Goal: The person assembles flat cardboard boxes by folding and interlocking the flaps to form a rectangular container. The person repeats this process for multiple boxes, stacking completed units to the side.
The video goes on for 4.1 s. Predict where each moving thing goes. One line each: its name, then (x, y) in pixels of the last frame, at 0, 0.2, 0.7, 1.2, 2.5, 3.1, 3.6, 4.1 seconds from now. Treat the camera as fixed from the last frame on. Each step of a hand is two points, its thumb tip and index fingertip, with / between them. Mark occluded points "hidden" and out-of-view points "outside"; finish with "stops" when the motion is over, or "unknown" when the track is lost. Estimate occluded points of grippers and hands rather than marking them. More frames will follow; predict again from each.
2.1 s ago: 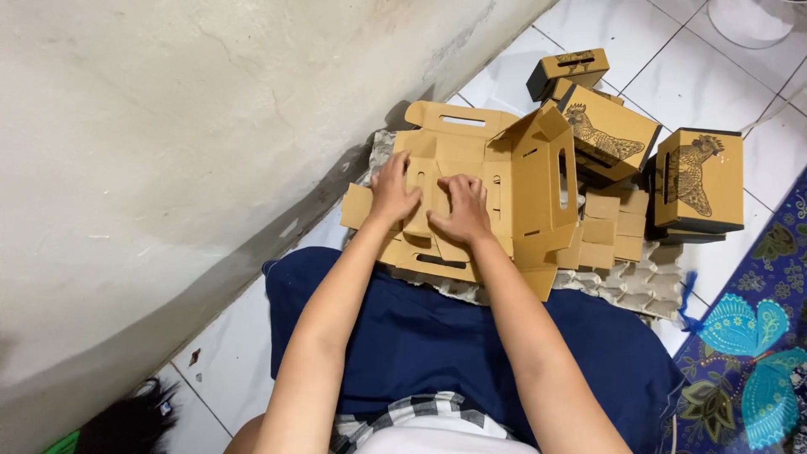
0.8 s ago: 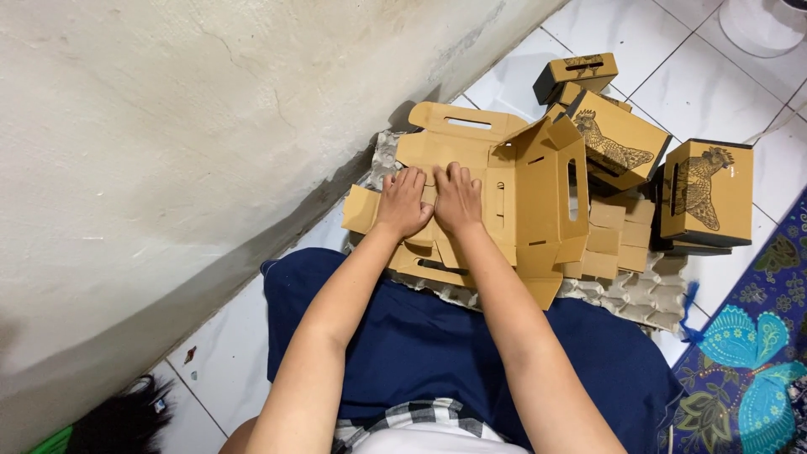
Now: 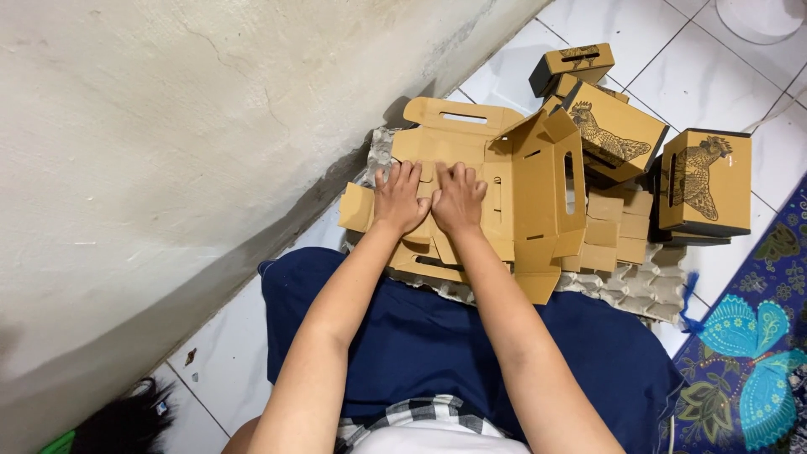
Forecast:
foldable brown cardboard box with handle slots: (489, 202) (490, 202) (491, 202) (508, 201) (539, 136) (456, 186) (454, 191) (450, 190)
left hand: (422, 202)/(418, 166) (421, 202)/(413, 168) (421, 203)/(417, 150) (426, 203)/(423, 175) (397, 196)/(407, 190) (394, 226)/(371, 191) (510, 279)/(499, 234) (515, 258)/(500, 246)
right hand: (441, 194)/(443, 167) (447, 195)/(469, 167) (438, 192)/(462, 160) (470, 156)/(513, 120) (589, 179)/(604, 161) (514, 238)/(564, 232) (506, 218)/(545, 190) (550, 191)/(549, 180)

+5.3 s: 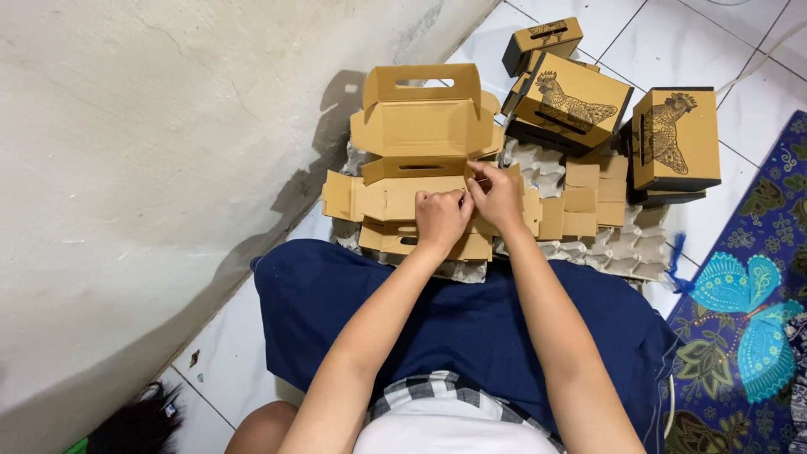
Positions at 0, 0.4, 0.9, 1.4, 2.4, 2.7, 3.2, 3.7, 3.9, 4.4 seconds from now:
left hand: (468, 196)/(464, 205) (470, 190)/(467, 192) (470, 188)/(465, 188) (457, 196)/(458, 200) (467, 189)/(467, 193) (465, 189)/(466, 189) (460, 202)/(459, 200) (452, 205)/(449, 197) (466, 228)/(437, 184) (438, 223)/(429, 161)
right hand: (472, 179)/(468, 160) (472, 188)/(467, 165) (478, 188)/(464, 167) (460, 168)/(450, 143) (495, 188)/(501, 189) (474, 179)/(476, 165) (463, 170)/(466, 162) (462, 169)/(472, 164) (458, 176)/(470, 169) (454, 178)/(468, 168)

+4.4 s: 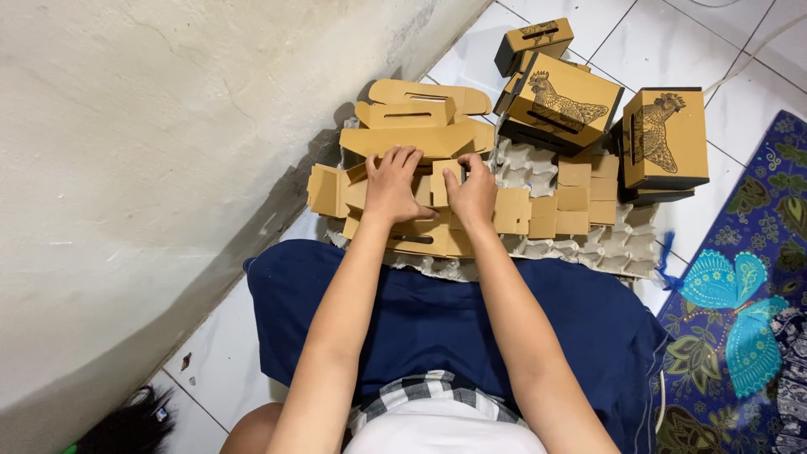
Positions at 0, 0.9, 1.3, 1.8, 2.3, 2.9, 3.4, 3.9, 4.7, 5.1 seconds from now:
foldable brown cardboard box with handle slots: (407, 169) (418, 171) (418, 170) (417, 169) (417, 170) (417, 164) (413, 112) (422, 166) stops
left hand: (431, 216)/(421, 155) (449, 217)/(434, 159) (450, 215)/(433, 159) (447, 216)/(433, 159) (426, 157)/(405, 133) (382, 172)/(384, 149) (395, 130)/(397, 112) (390, 204)/(409, 171) (430, 200)/(428, 197) (432, 199)/(432, 197)
right hand: (446, 172)/(460, 162) (457, 184)/(472, 179) (470, 181)/(474, 182) (465, 181)/(470, 180) (467, 168)/(498, 163) (438, 203)/(469, 175) (471, 128)/(495, 101) (484, 194)/(461, 175) (459, 203)/(462, 203) (450, 200)/(454, 202)

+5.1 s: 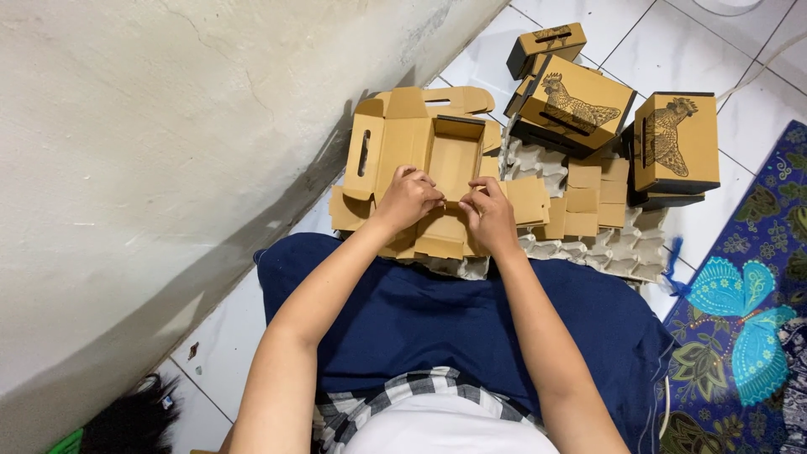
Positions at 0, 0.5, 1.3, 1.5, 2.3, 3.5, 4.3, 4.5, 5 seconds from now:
foldable brown cardboard box with handle slots: (432, 166) (431, 164) (431, 163) (430, 162) (433, 162) (432, 161) (427, 149) (434, 147) (431, 139)
left hand: (442, 202)/(441, 200) (443, 202)/(443, 200) (439, 180)/(447, 186) (419, 161)/(430, 145) (440, 224)/(442, 192) (436, 213)/(437, 203) (450, 193)/(446, 195) (454, 195)/(455, 183) (452, 177)/(438, 178)
right hand: (460, 203)/(464, 205) (459, 200)/(462, 203) (450, 225)/(462, 198) (455, 203)/(465, 184) (449, 192)/(466, 202) (448, 193)/(463, 205) (467, 193)/(499, 177) (477, 193)/(489, 173) (468, 187)/(486, 169)

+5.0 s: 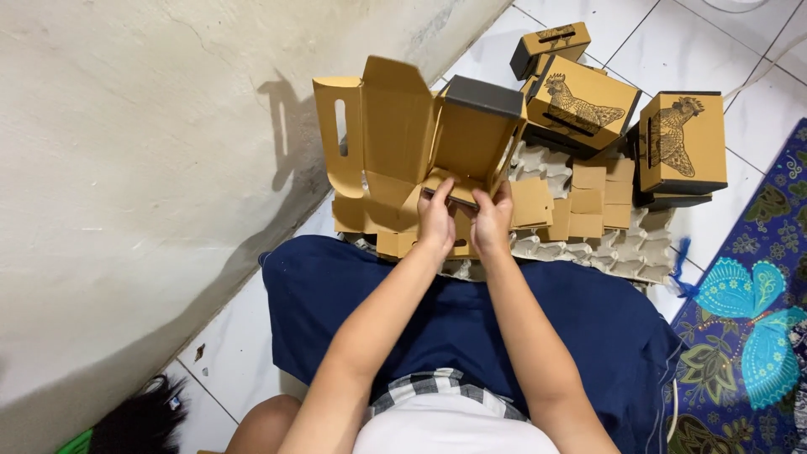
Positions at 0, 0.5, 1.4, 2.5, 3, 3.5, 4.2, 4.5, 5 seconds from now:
foldable brown cardboard box with handle slots: (435, 139) (430, 145) (447, 129) (446, 150) (454, 155) (453, 153) (450, 167) stops
left hand: (456, 177)/(442, 177) (453, 189)/(442, 180) (446, 186)/(440, 184) (417, 150)/(416, 174) (425, 155)/(410, 164) (418, 162)/(403, 166) (424, 174)/(402, 172) (406, 167)/(400, 164) (406, 171)/(385, 159)
right hand: (472, 187)/(490, 169) (462, 196)/(476, 180) (456, 198)/(472, 191) (506, 166)/(519, 160) (507, 169)/(507, 166) (499, 169)/(502, 164) (482, 184)/(500, 171) (479, 186)/(492, 171) (492, 174)/(508, 167)

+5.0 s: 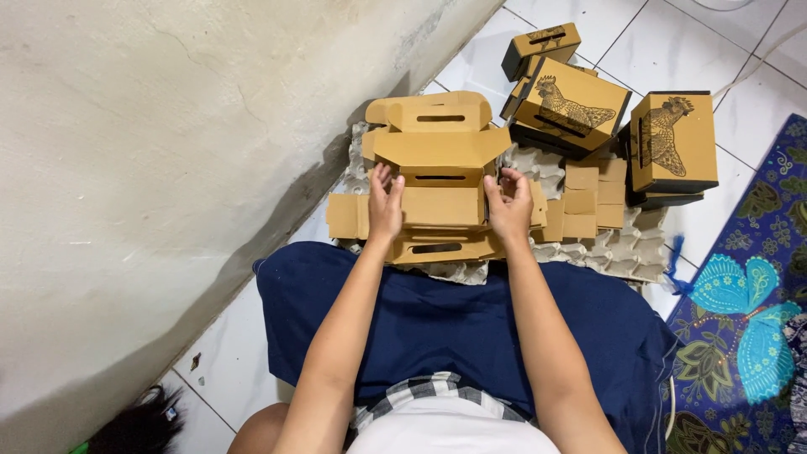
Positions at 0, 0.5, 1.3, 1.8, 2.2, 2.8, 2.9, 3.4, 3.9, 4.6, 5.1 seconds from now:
long slotted cardboard divider strip: hidden hidden (595, 198) (539, 196) (517, 204) (504, 205) (512, 211) (508, 226) (462, 189) (465, 144) (440, 183)
short cardboard divider piece: hidden hidden hidden (539, 204) (526, 208) (570, 214) stops
short cardboard divider piece: hidden hidden hidden hidden hidden hidden hidden (521, 192) (595, 208) (614, 204) (614, 204)
left hand: (401, 176)/(380, 163) (414, 184)/(398, 163) (453, 210)/(440, 188) (507, 208)/(508, 201) (497, 205)/(497, 202) (489, 208)/(484, 205) (498, 213)/(492, 211) (502, 215)/(492, 211) (446, 185)/(441, 188) (391, 166)/(386, 160) (400, 201)/(397, 194)
right hand: (487, 177)/(503, 170) (474, 187)/(498, 162) (591, 213)/(606, 210) (547, 206)/(560, 198) (538, 210)/(542, 205) (595, 193)/(598, 188) (549, 192)/(550, 186) (521, 203)/(533, 197) (599, 202)/(615, 199) (497, 165)/(497, 157) (478, 181)/(470, 183)

